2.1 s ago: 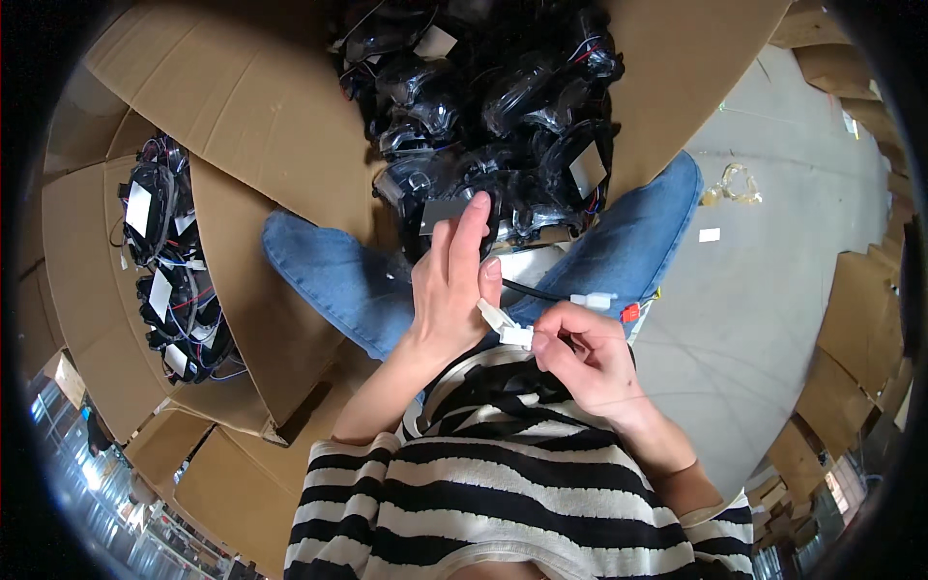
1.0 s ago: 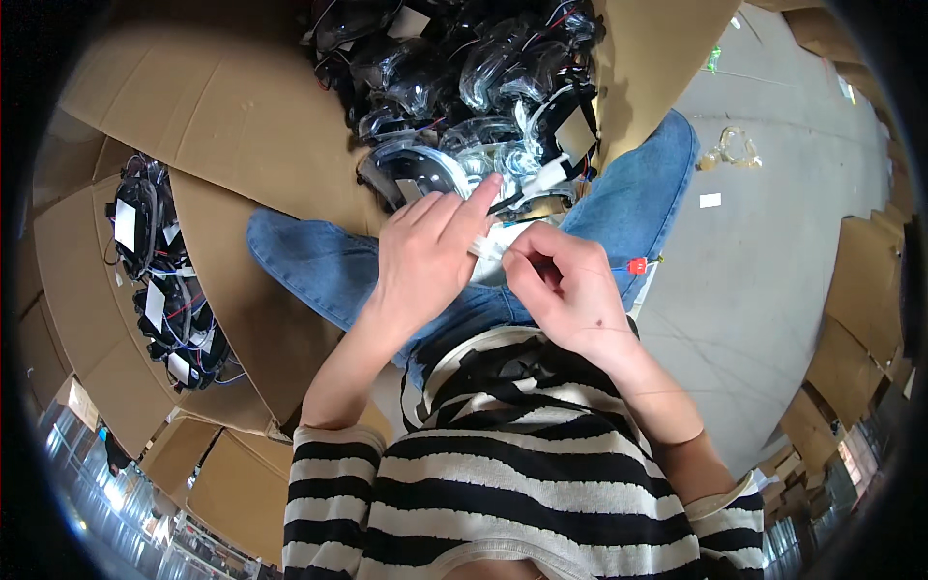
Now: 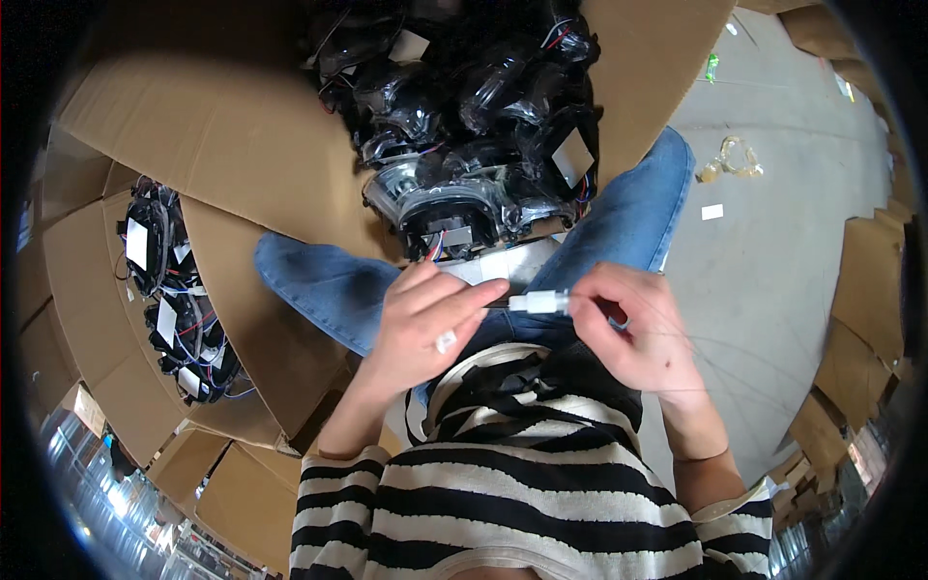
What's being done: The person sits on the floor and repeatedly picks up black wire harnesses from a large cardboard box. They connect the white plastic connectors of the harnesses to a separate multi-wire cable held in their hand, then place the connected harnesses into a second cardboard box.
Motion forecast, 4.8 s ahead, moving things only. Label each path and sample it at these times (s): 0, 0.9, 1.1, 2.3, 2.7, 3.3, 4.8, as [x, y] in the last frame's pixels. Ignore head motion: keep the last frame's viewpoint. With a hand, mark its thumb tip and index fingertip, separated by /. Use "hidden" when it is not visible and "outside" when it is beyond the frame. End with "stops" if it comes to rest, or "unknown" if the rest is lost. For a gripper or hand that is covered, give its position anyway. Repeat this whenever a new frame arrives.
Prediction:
test cable with white plug: [555, 302] [575, 337] [576, 328] [577, 327] [556, 336] [587, 322] [637, 326]
black headlamp with wire harness: [450, 225] [104, 297] [110, 265] hidden hidden hidden hidden
black headlamp with wire harness: hidden hidden hidden [508, 199] [460, 216] [461, 223] [504, 232]
right hand: [582, 305]/[581, 307] [596, 339]/[593, 339] [595, 329]/[593, 329] [594, 333]/[591, 327] [576, 339]/[574, 335] [614, 314]/[616, 306] [653, 320]/[654, 316]

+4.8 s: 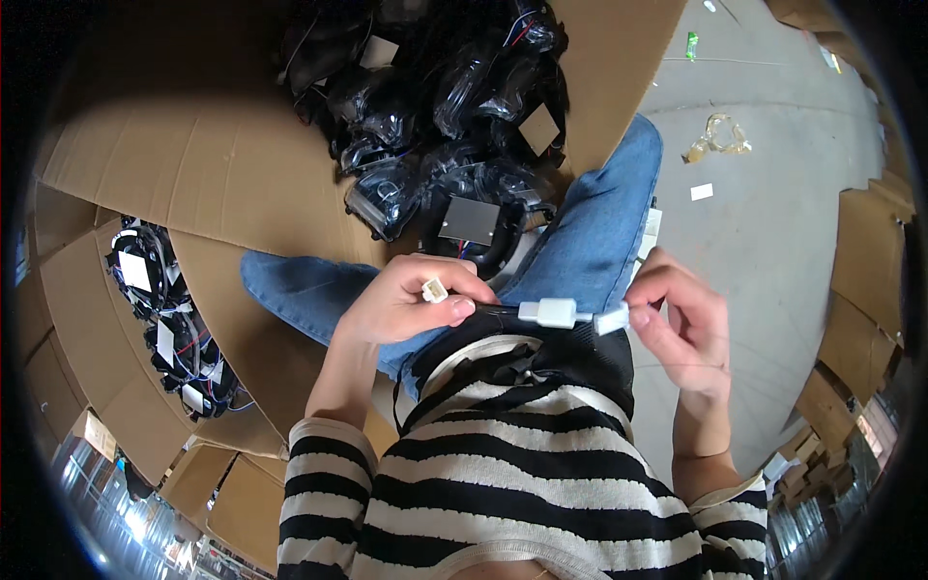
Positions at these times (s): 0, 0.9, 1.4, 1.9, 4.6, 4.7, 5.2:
test cable with white plug: [612, 319] [567, 318] [585, 307] [590, 306] hidden [809, 417] [595, 310]
black headlamp with wire harness: [471, 232] [457, 232] [456, 245] [97, 294] hidden hidden hidden
black headlamp with wire harness: hidden hidden hidden hidden [492, 205] [491, 212] [526, 230]
left hand: [474, 316]/[483, 306] [462, 291]/[470, 297] [411, 327]/[416, 314] [65, 310]/[43, 317] [523, 234]/[539, 249] [533, 255]/[543, 267] [542, 317]/[545, 316]
right hand: [628, 312]/[629, 308] [592, 312]/[599, 307] [609, 306]/[613, 301] [609, 308]/[609, 306] unknown

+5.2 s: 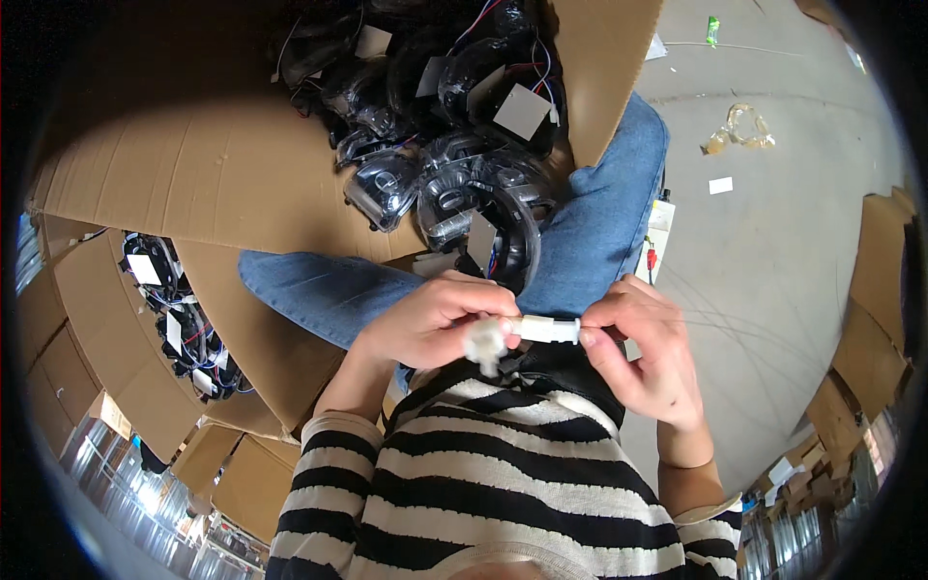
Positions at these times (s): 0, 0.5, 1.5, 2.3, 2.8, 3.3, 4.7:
test cable with white plug: [564, 331] [581, 326] [552, 329] [568, 327] [574, 310] [575, 300] [565, 335]
black headlamp with wire harness: [496, 239] [459, 222] [442, 207] hidden hidden hidden hidden
black headlamp with wire harness: [516, 116] [516, 116] [516, 116] [516, 116] [531, 104] [524, 129] [488, 238]
left hand: [508, 333]/[513, 331] [492, 300]/[506, 284] [451, 305]/[477, 286] unknown
right hand: [587, 333]/[591, 328] [606, 325]/[606, 323] [575, 333]/[576, 337] [590, 332]/[589, 335] [599, 315]/[599, 315] [598, 305]/[598, 301] [588, 341]/[589, 337]

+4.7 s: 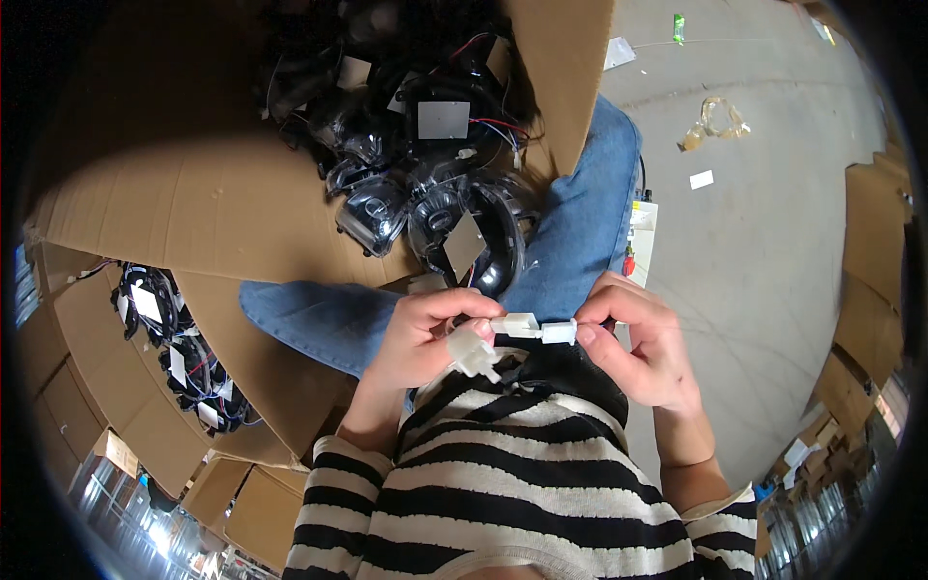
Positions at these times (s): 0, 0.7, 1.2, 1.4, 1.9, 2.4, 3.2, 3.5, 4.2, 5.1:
test cable with white plug: [558, 332] [580, 316] [570, 333] [562, 341] [605, 311] [584, 310] [558, 305] [538, 324] [525, 329] [582, 310]
black headlamp with wire harness: [478, 249] [460, 249] [448, 257] [466, 266] [381, 304] [118, 291] hidden hidden hidden hidden
black headlamp with wire harness: [442, 116] [442, 116] [442, 116] [442, 116] [442, 116] [442, 116] [460, 124] [402, 189] [441, 244] [447, 246]
left hand: [485, 332]/[499, 318] [472, 308]/[496, 285] [459, 317]/[473, 337] [459, 332]/[465, 355] [204, 415]/[216, 401] [89, 311]/[89, 306] [428, 145]/[428, 116] [443, 217]/[450, 207] [467, 300]/[494, 265] [464, 314]/[475, 299]
right hand: [581, 335]/[582, 332] [604, 319]/[606, 321] [596, 331]/[602, 332] [587, 334]/[594, 331] [624, 310]/[625, 311] [609, 312]/[609, 312] [583, 308]/[586, 304] [563, 321]/[566, 319] [550, 328]/[553, 325] [602, 308]/[606, 308]

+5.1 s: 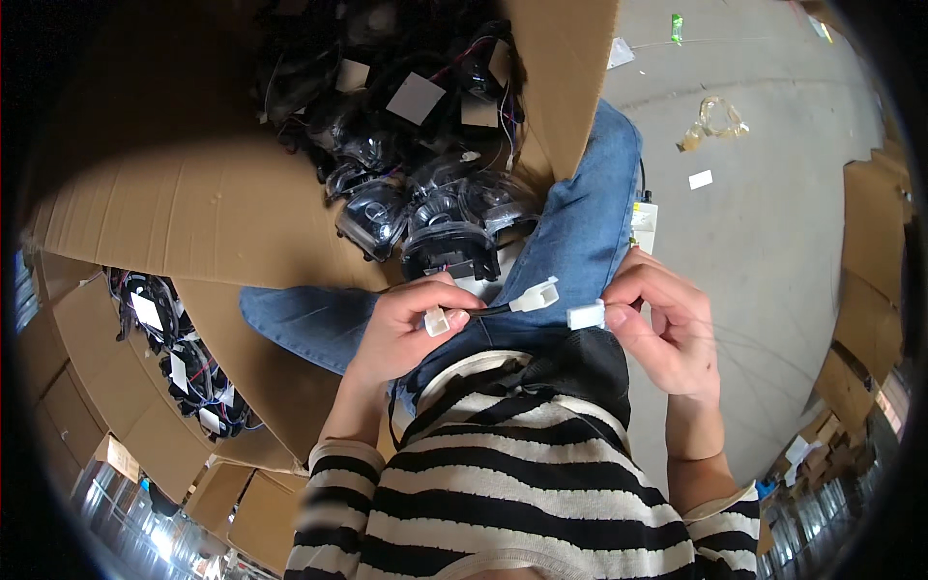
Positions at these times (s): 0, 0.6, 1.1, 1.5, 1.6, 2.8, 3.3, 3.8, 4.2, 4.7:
test cable with white plug: [586, 316] [566, 305] [555, 309] [585, 293] [581, 295] hidden [529, 330] [519, 321] [522, 296] [513, 293]
black headlamp with wire harness: [450, 252] [439, 235] [419, 251] hidden hidden hidden hidden hidden hidden hidden
black headlamp with wire harness: [416, 99] [416, 99] [416, 99] [416, 99] [416, 99] [440, 177] [479, 269] [426, 243] [448, 228] [432, 227]
left hand: [467, 320]/[478, 305] [457, 300]/[467, 282] [409, 335]/[410, 317] unknown
right hand: [606, 314]/[610, 314] [594, 308]/[593, 308] [583, 305]/[586, 307] [608, 295]/[607, 298] [605, 296]/[603, 298] [548, 276]/[543, 269] [555, 333]/[557, 329] [551, 330]/[550, 325] [551, 310]/[557, 307] [550, 297]/[553, 297]

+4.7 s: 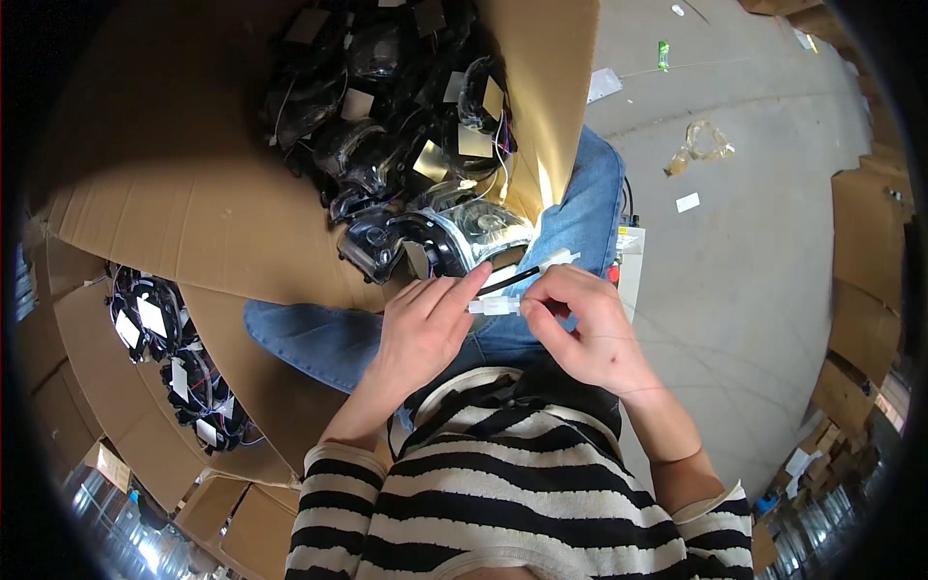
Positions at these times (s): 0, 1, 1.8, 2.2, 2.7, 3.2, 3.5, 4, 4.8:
test cable with white plug: [505, 304] [556, 344] [568, 325] [565, 310] [590, 280] [574, 276] [553, 303] [548, 341] [526, 392]
black headlamp with wire harness: [432, 246] [467, 263] [177, 350] hidden hidden hidden hidden hidden hidden
black headlamp with wire harness: [483, 94] [483, 94] [483, 94] [483, 94] [478, 101] [481, 87] [404, 165] [431, 252] [466, 306]
left hand: [462, 312]/[486, 266] [443, 324]/[454, 321] [57, 389]/[61, 380] [199, 285]/[195, 279] [527, 139]/[530, 133] [497, 143]/[505, 138] [479, 194]/[490, 176] [478, 311]/[501, 285] [474, 423]/[506, 425]
right hand: [538, 307]/[541, 307] [582, 341]/[583, 342] [590, 326]/[589, 325] [591, 312]/[589, 310] [609, 282]/[607, 283] [594, 280]/[592, 278] [576, 303]/[577, 301] [569, 343]/[569, 341] [551, 385]/[550, 378]

